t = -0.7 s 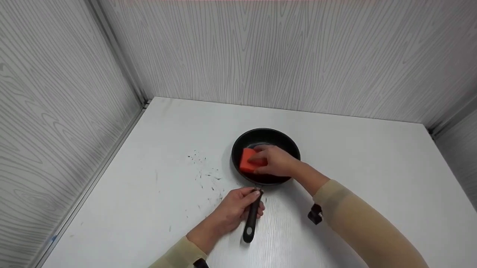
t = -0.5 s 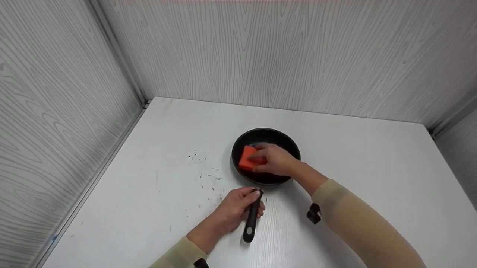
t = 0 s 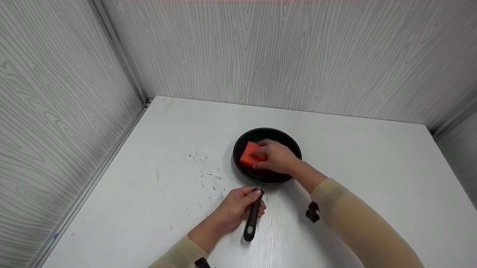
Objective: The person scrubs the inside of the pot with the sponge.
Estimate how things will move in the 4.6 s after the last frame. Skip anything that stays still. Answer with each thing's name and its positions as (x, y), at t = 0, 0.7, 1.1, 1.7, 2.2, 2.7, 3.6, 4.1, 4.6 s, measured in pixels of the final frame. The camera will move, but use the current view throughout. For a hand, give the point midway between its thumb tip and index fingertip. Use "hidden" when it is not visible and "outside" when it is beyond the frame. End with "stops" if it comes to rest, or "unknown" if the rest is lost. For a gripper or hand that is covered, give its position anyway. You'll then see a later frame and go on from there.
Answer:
orange sponge: (252, 155) (260, 150) (265, 150) (270, 154) (271, 158) (270, 160) (265, 167) (272, 159) (300, 155)
right hand: (249, 157) (257, 152) (263, 152) (267, 156) (269, 160) (269, 164) (264, 168) (271, 160) (298, 156)

